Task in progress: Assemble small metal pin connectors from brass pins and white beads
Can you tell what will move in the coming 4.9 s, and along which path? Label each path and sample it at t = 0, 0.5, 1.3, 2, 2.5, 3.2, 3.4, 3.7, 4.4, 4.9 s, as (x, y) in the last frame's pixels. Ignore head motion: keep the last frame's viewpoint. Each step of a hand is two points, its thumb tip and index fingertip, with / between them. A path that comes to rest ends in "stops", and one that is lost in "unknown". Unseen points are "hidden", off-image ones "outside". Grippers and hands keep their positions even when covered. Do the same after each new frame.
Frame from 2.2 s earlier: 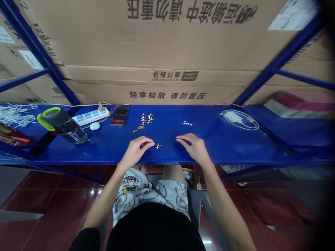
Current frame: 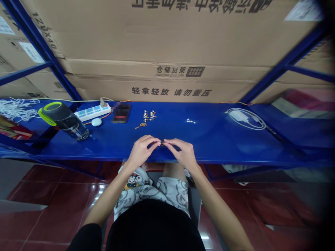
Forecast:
left hand: (161, 143)/(162, 143) (162, 145)/(162, 145) (160, 143)/(161, 141) (161, 144)/(162, 143) (158, 141)/(161, 141) (155, 142)/(159, 139) (154, 141)/(158, 139) (154, 142)/(156, 137) stops
right hand: (166, 145)/(162, 142) (166, 144)/(165, 141) (168, 142)/(163, 138) (166, 143)/(162, 142) (167, 141)/(164, 141) (166, 141)/(163, 141) (168, 140)/(164, 138) (173, 141)/(170, 134) stops

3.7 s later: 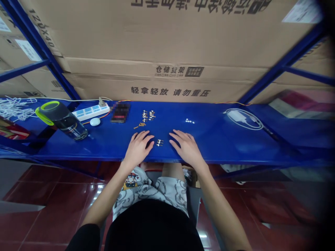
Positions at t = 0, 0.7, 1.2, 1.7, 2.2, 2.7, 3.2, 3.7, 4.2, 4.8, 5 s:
brass pin: (136, 128) (136, 128) (136, 128) (140, 132) (145, 137) (145, 138) (146, 139) (160, 141) (161, 144) (164, 142) (165, 142)
white bead: hidden hidden hidden hidden hidden (187, 129) (167, 140) (166, 143) (165, 144) (167, 142) (168, 142)
left hand: (153, 142)/(155, 137) (153, 141)/(154, 136) (153, 141)/(154, 136) (153, 140)/(144, 131) (143, 138)/(148, 135) (145, 137)/(147, 137) (145, 137)/(146, 138) (161, 143)/(159, 138) (163, 147)/(163, 141) (161, 143)/(162, 143) (160, 144)/(162, 143)
right hand: (172, 140)/(169, 134) (172, 140)/(169, 134) (172, 140)/(169, 134) (172, 140)/(169, 134) (185, 131)/(181, 125) (189, 132)/(186, 129) (168, 140)/(168, 140) (168, 145)/(165, 140) (168, 146)/(164, 145) (168, 143)/(167, 141) (169, 143)/(168, 141)

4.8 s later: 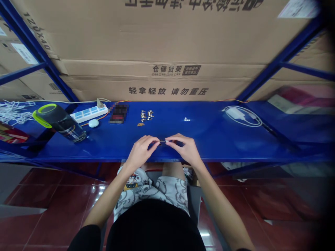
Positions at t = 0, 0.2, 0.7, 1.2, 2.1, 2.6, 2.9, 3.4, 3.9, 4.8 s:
white bead: (166, 142) (167, 142) (166, 141) (165, 141) (162, 143) (160, 143) (160, 143) (165, 137) (159, 138) (160, 138)
left hand: (160, 143)/(160, 143) (159, 144)/(160, 143) (159, 144)/(160, 143) (159, 144)/(160, 143) (161, 146)/(162, 146) (160, 145)/(161, 144) (160, 143)/(160, 143) (152, 140)/(156, 137) stops
right hand: (167, 143)/(165, 140) (168, 143)/(167, 141) (168, 141)/(166, 140) (168, 142)/(166, 140) (166, 146)/(162, 146) (166, 146)/(159, 143) (166, 143)/(164, 144) (170, 138)/(169, 139) (164, 138)/(163, 140) (166, 137)/(164, 138)

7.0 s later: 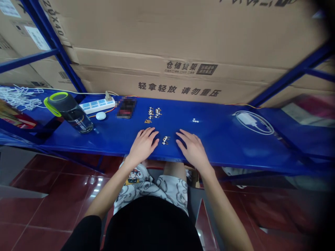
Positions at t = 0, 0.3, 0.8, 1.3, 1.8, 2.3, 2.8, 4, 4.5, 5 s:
brass pins with white beads: (165, 142) (165, 142) (165, 142) (165, 142) (165, 142) (165, 142) hidden (164, 110) stops
right hand: (179, 141)/(175, 134) (178, 140)/(175, 134) (179, 139)/(175, 134) (179, 139)/(175, 133) (176, 140)/(175, 130) (168, 147)/(166, 137) (167, 138)/(162, 136) (151, 123)/(147, 120) (155, 128)/(148, 125) (168, 128)/(162, 122)

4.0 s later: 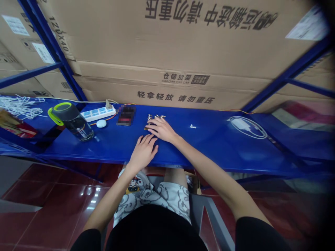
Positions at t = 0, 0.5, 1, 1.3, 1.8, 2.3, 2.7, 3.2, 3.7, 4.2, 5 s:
brass pin: hidden hidden (154, 134) (154, 136) (154, 141) (162, 145) (163, 145) (167, 148) stops
white bead: hidden hidden hidden (191, 126) (174, 141) (171, 148) (172, 144) (169, 147) (169, 149) stops
left hand: (157, 145)/(158, 139) (155, 144)/(157, 141) (153, 143)/(154, 136) (153, 143)/(157, 137) (154, 144)/(158, 142) (159, 147)/(162, 145) (160, 144)/(161, 145) (163, 148)/(165, 148) (166, 148)/(167, 143) (167, 148)/(166, 145) (166, 151)/(167, 146)
right hand: (149, 129)/(145, 127) (153, 134)/(147, 132) (166, 134)/(160, 128) (193, 130)/(191, 124) (178, 144)/(173, 140) (173, 148)/(171, 149) (175, 146)/(173, 145) (170, 148)/(169, 147) (168, 151)/(169, 150) (168, 150)/(170, 150) (169, 151)/(167, 151)

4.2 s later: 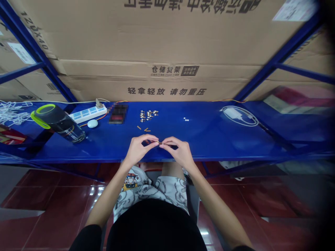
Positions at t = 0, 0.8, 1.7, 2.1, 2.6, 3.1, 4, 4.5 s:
left hand: (159, 143)/(158, 140) (159, 146)/(159, 142) (158, 145)/(159, 145) (160, 148)/(159, 149) (159, 147)/(159, 147) (151, 140)/(151, 142) (148, 136)/(150, 133) (149, 139)/(150, 133)
right hand: (160, 145)/(162, 144) (161, 146)/(160, 146) (162, 145)/(159, 144) (162, 147)/(157, 147) (161, 146)/(159, 148) (161, 145)/(158, 146) (175, 137)/(171, 131) (173, 139)/(171, 133)

